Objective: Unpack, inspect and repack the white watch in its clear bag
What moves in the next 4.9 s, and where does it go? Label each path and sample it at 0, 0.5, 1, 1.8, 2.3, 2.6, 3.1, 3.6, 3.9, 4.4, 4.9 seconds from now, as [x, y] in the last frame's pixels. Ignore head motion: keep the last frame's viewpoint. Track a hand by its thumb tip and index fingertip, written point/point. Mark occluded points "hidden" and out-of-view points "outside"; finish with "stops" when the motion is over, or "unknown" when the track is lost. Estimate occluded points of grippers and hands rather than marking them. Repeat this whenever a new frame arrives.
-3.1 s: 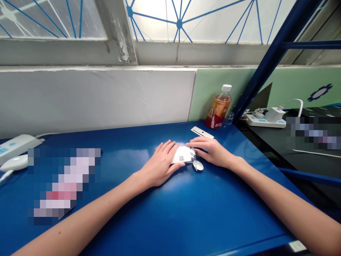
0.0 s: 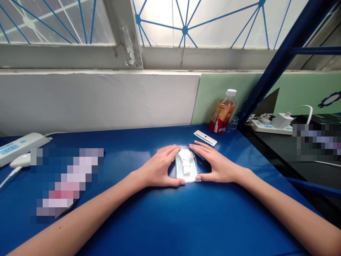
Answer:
clear plastic bag with white insert and round tag: [186, 166] [187, 164] [187, 164] [188, 163] [185, 162] [185, 159] stops
left hand: [184, 185]/[183, 149] [185, 183]/[179, 146] [185, 185]/[181, 149] [185, 181]/[181, 148] [177, 168]/[181, 146] [173, 155]/[176, 149] [180, 168]/[178, 150] [180, 172]/[178, 150] [180, 172]/[178, 149] [180, 174]/[176, 152] [180, 169]/[178, 150]
right hand: [197, 181]/[190, 148] [197, 178]/[191, 146] [198, 179]/[190, 146] [199, 181]/[191, 147] [198, 164]/[192, 149] [201, 159]/[194, 157] [198, 170]/[192, 148] [199, 167]/[193, 146] stops

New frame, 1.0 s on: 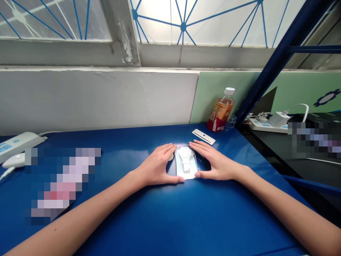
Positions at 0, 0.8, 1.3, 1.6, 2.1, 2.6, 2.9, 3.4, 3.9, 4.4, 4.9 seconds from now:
left hand: [184, 183]/[179, 148] [183, 180]/[179, 147] [176, 167]/[179, 145] [171, 154]/[174, 148] [179, 167]/[177, 149] [178, 171]/[176, 149] [178, 171]/[176, 148] [179, 172]/[174, 151] [179, 168]/[176, 149] [178, 171]/[177, 149] [177, 163]/[179, 151]
right hand: [196, 177]/[189, 145] [197, 179]/[190, 145] [196, 163]/[190, 148] [199, 158]/[193, 156] [196, 169]/[191, 147] [197, 166]/[191, 145] [198, 168]/[192, 144] [198, 170]/[191, 145] [199, 168]/[193, 143] [198, 166]/[192, 144] [199, 165]/[190, 152]

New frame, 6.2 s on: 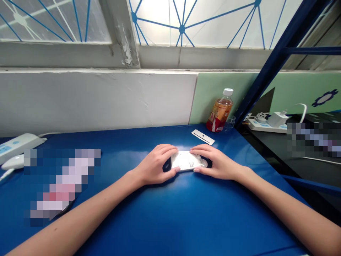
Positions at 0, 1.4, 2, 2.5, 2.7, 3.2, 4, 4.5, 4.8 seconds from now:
left hand: [178, 169]/[181, 153] [182, 178]/[177, 151] [179, 174]/[182, 150] [182, 172]/[182, 153] stops
right hand: [196, 171]/[190, 153] [196, 171]/[189, 148] [194, 173]/[187, 149] [194, 173]/[186, 153] [193, 173]/[189, 148] [191, 169]/[188, 150] [197, 159]/[186, 150] stops

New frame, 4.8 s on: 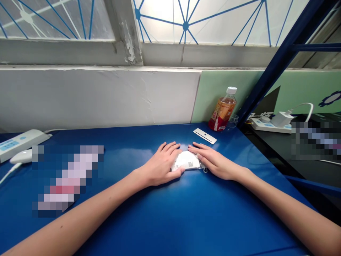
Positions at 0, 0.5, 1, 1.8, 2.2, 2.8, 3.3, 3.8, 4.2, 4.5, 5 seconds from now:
clear plastic bag with white insert and round tag: [186, 161] [186, 159] [184, 157] [184, 154] [183, 158] [183, 157] [184, 158] [182, 158] [181, 161] [182, 159] [185, 157]
white wristwatch: hidden hidden hidden [195, 153] [199, 157] [207, 152] [215, 144] [207, 146] [187, 129] [181, 131] [178, 132]
left hand: [184, 170]/[184, 153] [180, 167]/[182, 151] [185, 168]/[181, 146] [182, 161]/[182, 149] [182, 167]/[184, 152] [183, 166]/[180, 150] [183, 168]/[180, 149] [182, 167]/[179, 147] [185, 169]/[195, 154] [185, 155]/[202, 152] [182, 145]/[193, 151]
right hand: [199, 158]/[188, 149] [204, 157]/[191, 149] [203, 156]/[194, 152] [202, 156]/[196, 151] [200, 165]/[193, 154] [207, 155]/[204, 151] [211, 142]/[209, 149] [205, 131]/[201, 134] [184, 116]/[175, 114] [178, 116]/[168, 116] [187, 111]/[168, 119]

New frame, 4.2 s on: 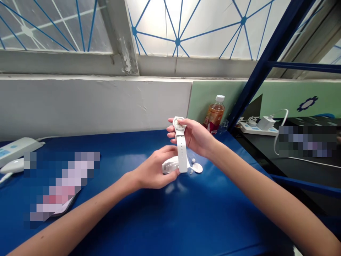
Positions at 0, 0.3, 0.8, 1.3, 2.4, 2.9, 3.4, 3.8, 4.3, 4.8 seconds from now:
white wristwatch: [181, 135] [175, 137] [172, 138] [173, 141] [172, 141] [173, 142] [181, 130] [175, 134] [171, 140] [173, 145]
left hand: [179, 172]/[188, 158] [178, 159]/[194, 156] [176, 150]/[186, 155] [180, 150]/[189, 159] [179, 151]/[188, 159] [178, 152]/[188, 160] [180, 154]/[189, 163] [178, 148]/[185, 150] [177, 150]/[181, 155] [181, 153]/[187, 161]
right hand: [178, 123]/[170, 121] [172, 123]/[163, 123] [181, 118]/[163, 126] [177, 120]/[158, 131] [174, 123]/[157, 133] [174, 124]/[158, 134] [185, 113]/[168, 121] [177, 116]/[160, 128] [170, 126]/[158, 138] [173, 122]/[156, 135]

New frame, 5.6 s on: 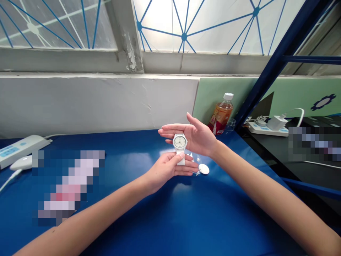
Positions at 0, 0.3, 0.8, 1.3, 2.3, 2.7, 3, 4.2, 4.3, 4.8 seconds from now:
white wristwatch: [180, 145] [180, 145] [179, 146] [170, 136] [187, 154] [199, 154] [201, 153] [191, 158] [191, 158] hidden
left hand: [189, 152]/[193, 160] [188, 154]/[194, 160] [186, 154]/[192, 157] [176, 146]/[180, 146] [182, 163]/[185, 144] [186, 173]/[184, 154] [182, 166]/[184, 152] [183, 167]/[184, 155] stops
right hand: [185, 113]/[164, 129] [186, 112]/[164, 128] [183, 115]/[164, 131] [186, 130]/[179, 131] [195, 151]/[192, 148] [206, 151]/[203, 150] [208, 148]/[205, 148] [200, 164]/[189, 162] [202, 164]/[190, 163] [204, 163]/[190, 161]

